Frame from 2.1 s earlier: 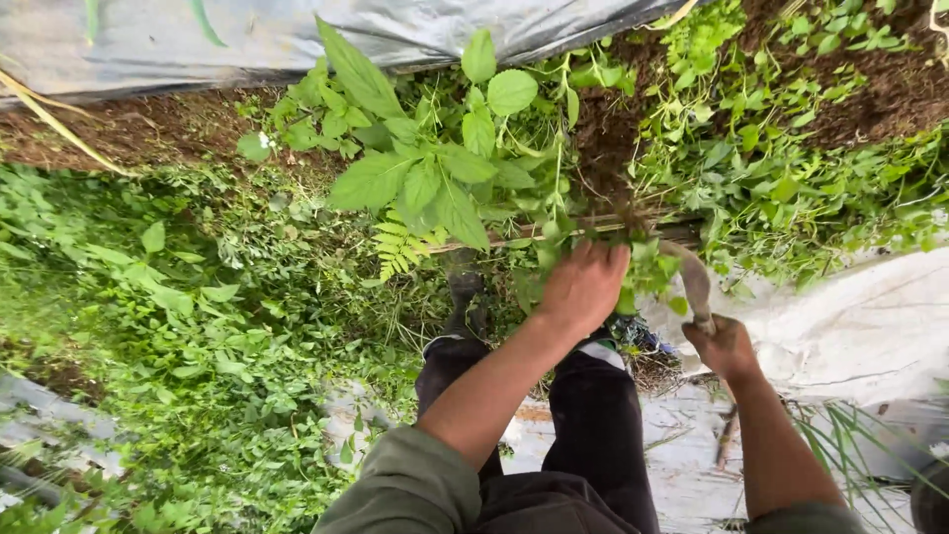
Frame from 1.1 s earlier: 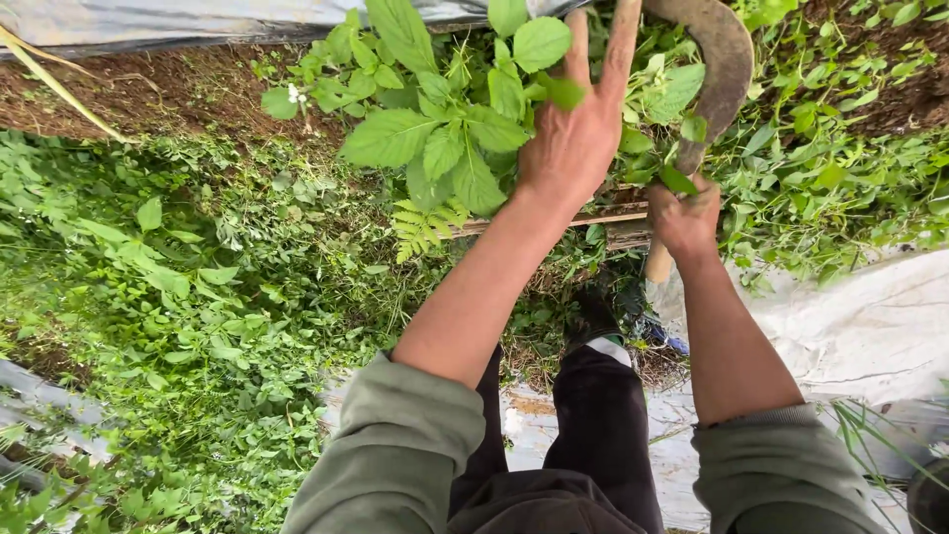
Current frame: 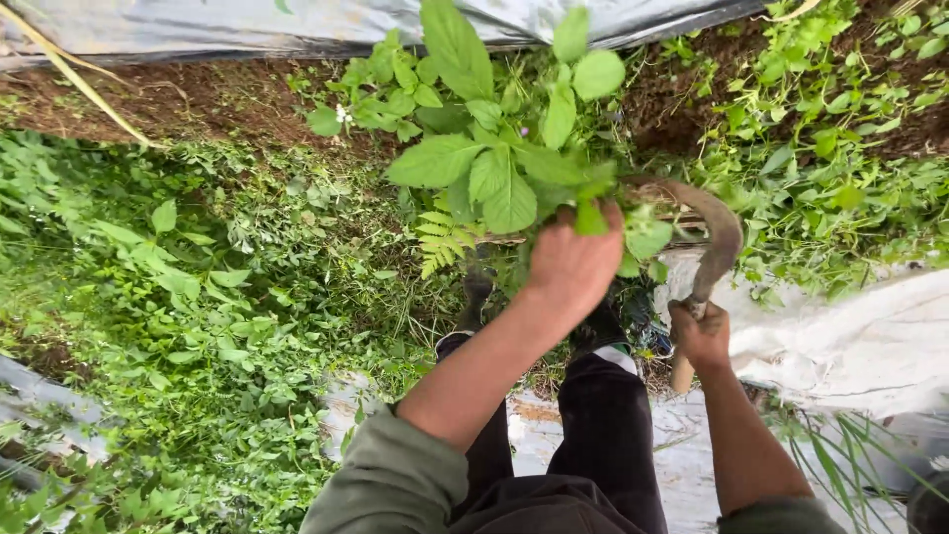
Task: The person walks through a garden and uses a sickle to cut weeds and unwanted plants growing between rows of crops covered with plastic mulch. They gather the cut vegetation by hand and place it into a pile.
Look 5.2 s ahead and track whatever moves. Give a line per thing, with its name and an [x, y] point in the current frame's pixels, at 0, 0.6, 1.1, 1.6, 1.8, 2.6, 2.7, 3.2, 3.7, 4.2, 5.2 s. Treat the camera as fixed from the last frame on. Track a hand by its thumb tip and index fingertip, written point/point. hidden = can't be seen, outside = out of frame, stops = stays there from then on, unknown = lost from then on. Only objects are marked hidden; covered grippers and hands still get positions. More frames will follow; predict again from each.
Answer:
curved sickle with wooden handle: [716, 260] [695, 152] [675, 162] [676, 159] [664, 149] [635, 138] [645, 140] [653, 153] [673, 202] [633, 132] [628, 147]
bunch of leafy green weeds: [593, 215] [541, 130] [537, 140] [546, 142] [539, 150] [514, 168] [510, 166] [509, 167] [515, 196] [537, 212] [516, 173]
left hand: [603, 238]/[606, 212] [541, 155]/[548, 99] [537, 165]/[545, 120] [545, 160]/[546, 126] [545, 160]/[543, 130] [504, 174]/[479, 109] [503, 175]/[479, 115] [492, 156]/[486, 140] [500, 202]/[485, 163] [527, 236]/[490, 177] [480, 157]/[477, 120]
right hand: [671, 302]/[674, 316] [638, 211]/[648, 227] [648, 224]/[653, 229] [641, 224]/[642, 231] [653, 215]/[659, 224] [615, 205]/[616, 212] [617, 212]/[624, 221] [621, 214]/[624, 233] [649, 259]/[650, 269] [618, 199]/[622, 204] [606, 214]/[617, 221]

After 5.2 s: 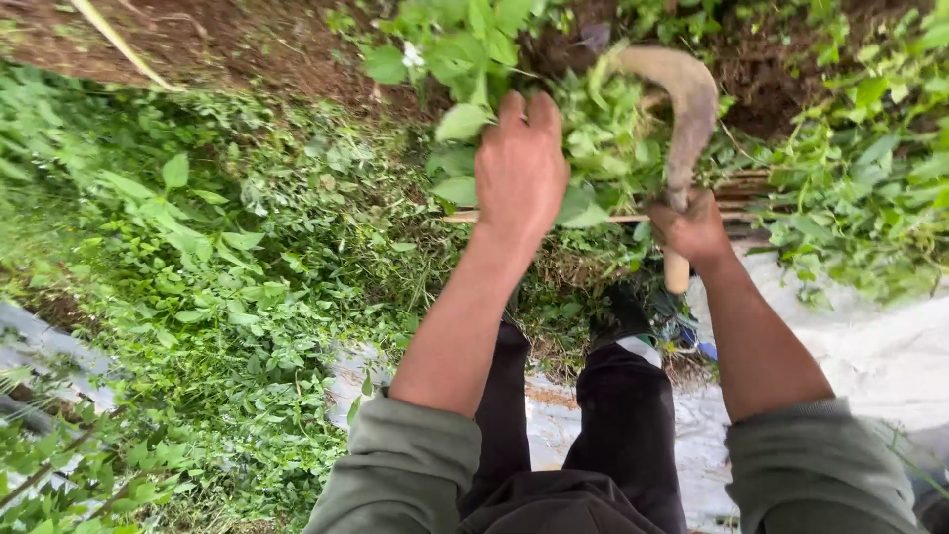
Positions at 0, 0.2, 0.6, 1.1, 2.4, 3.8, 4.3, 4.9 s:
curved sickle with wooden handle: [690, 133] [665, 129] [684, 225] [731, 94] [680, 71] [738, 164] [717, 163] [870, 163]
bunch of leafy green weeds: [571, 156] [573, 152] [575, 236] [534, 152] [503, 136] [593, 194] [616, 184] [644, 197]
left hand: [532, 135]/[534, 92] [534, 141]/[537, 117] [552, 231]/[556, 220] [540, 149]/[545, 118] [480, 129]/[486, 134] [572, 219]/[556, 139] [609, 206]/[591, 176] [683, 222]/[689, 202]
right hand: [655, 206]/[668, 215] [633, 211]/[654, 225] [658, 285]/[662, 289] [638, 199]/[638, 210] [623, 184]/[625, 195] [707, 234]/[712, 247] [718, 225]/[746, 227] [765, 247]/[770, 259]

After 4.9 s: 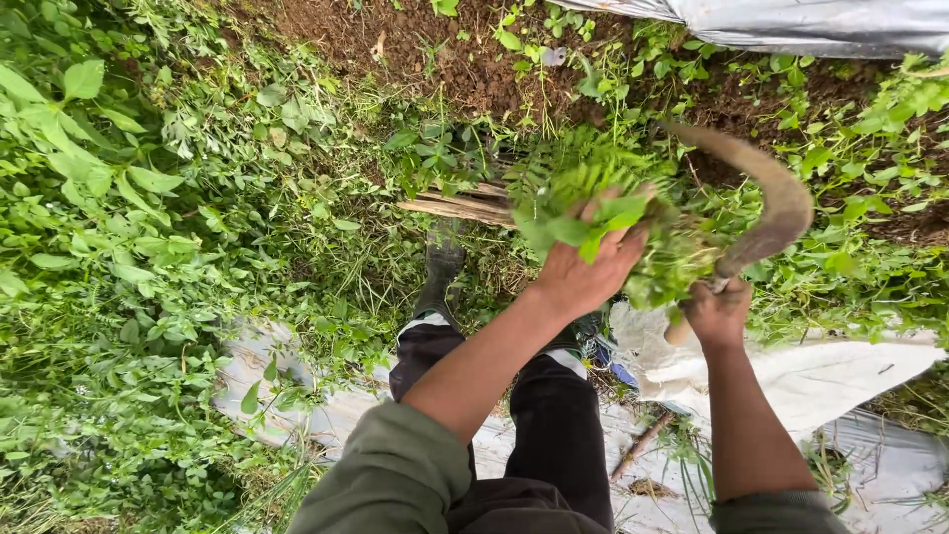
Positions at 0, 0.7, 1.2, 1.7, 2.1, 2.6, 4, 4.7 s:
curved sickle with wooden handle: [774, 225] [725, 184] [709, 165] [808, 137] [739, 209] [680, 125] [649, 179] [888, 294]
bunch of leafy green weeds: [608, 215] [627, 180] [633, 171] [605, 189] [590, 256] [584, 233] [525, 207] [644, 249]
left hand: [639, 244]/[646, 226] [612, 167]/[540, 147] [626, 156]/[604, 155] [577, 205]/[566, 176] [574, 283]/[582, 232] [593, 241]/[594, 232] [502, 213]/[492, 179] [625, 269]/[614, 235]
right hand: [686, 283]/[688, 294] [719, 236]/[733, 229] [746, 206]/[786, 215] [862, 201]/[877, 217] [768, 256]/[790, 270] [668, 205]/[666, 216] [683, 240]/[692, 239] [769, 340]/[775, 351]

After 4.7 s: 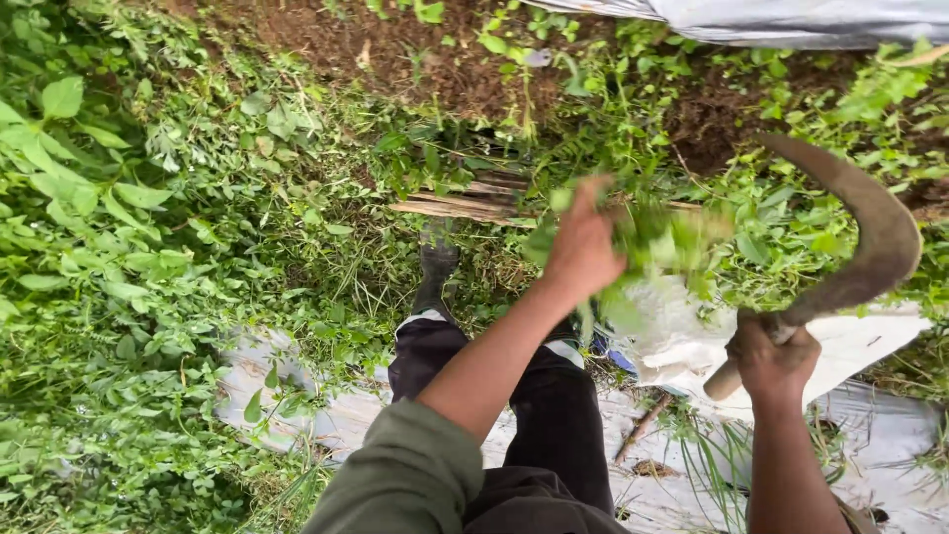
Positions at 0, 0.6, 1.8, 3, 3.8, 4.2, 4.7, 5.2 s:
curved sickle with wooden handle: [867, 270] [743, 154] [840, 365] [722, 306] [702, 359] [700, 281] [677, 353] [760, 351]
bunch of leafy green weeds: [630, 240] [644, 176] [652, 339] [663, 232] [644, 243] [649, 241] [540, 340] [702, 283]
left hand: [613, 261]/[600, 228] [649, 161]/[575, 137] [641, 359]/[656, 320] [713, 205]/[694, 199] [664, 237]/[668, 227] [648, 243]/[648, 237] [560, 348]/[558, 341] [716, 289]/[717, 286]
right hand: [756, 321]/[763, 331] [760, 222]/[784, 230] [751, 398]/[750, 417] [684, 339]/[680, 349] [662, 385]/[655, 396] [676, 325]/[677, 333] [636, 389]/[632, 401] [699, 360]/[692, 375]

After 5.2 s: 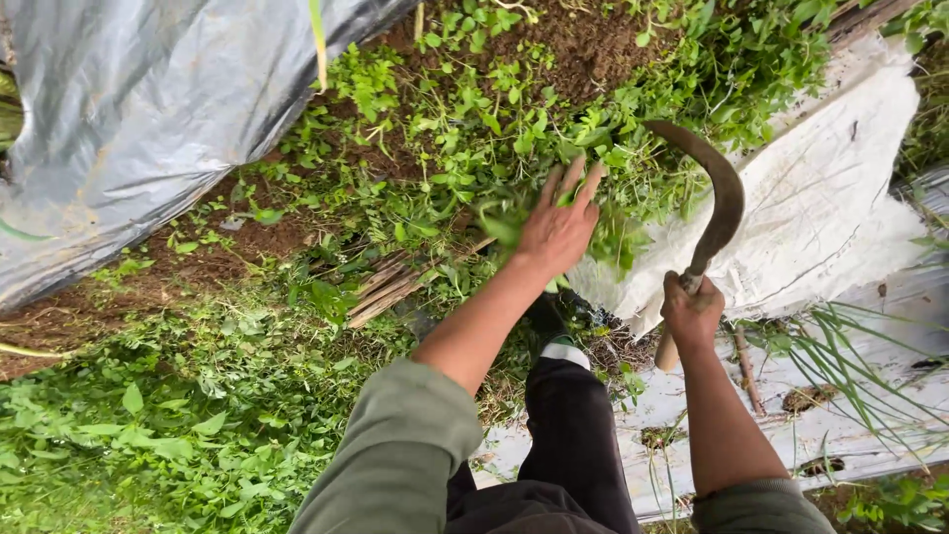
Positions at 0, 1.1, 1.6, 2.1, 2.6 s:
curved sickle with wooden handle: [721, 227] [663, 288] [667, 265] [743, 299] [838, 150]
bunch of leafy green weeds: [566, 223] [536, 285] [502, 248] [543, 247] [627, 174]
left hand: [579, 219]/[585, 214] [518, 306]/[522, 273] [489, 277]/[484, 225] [541, 261]/[524, 213] [614, 195]/[588, 141]
right hand: [670, 276]/[672, 294] [641, 346]/[643, 356] [633, 333]/[632, 341] [676, 351]/[672, 365] [748, 206]/[745, 217]

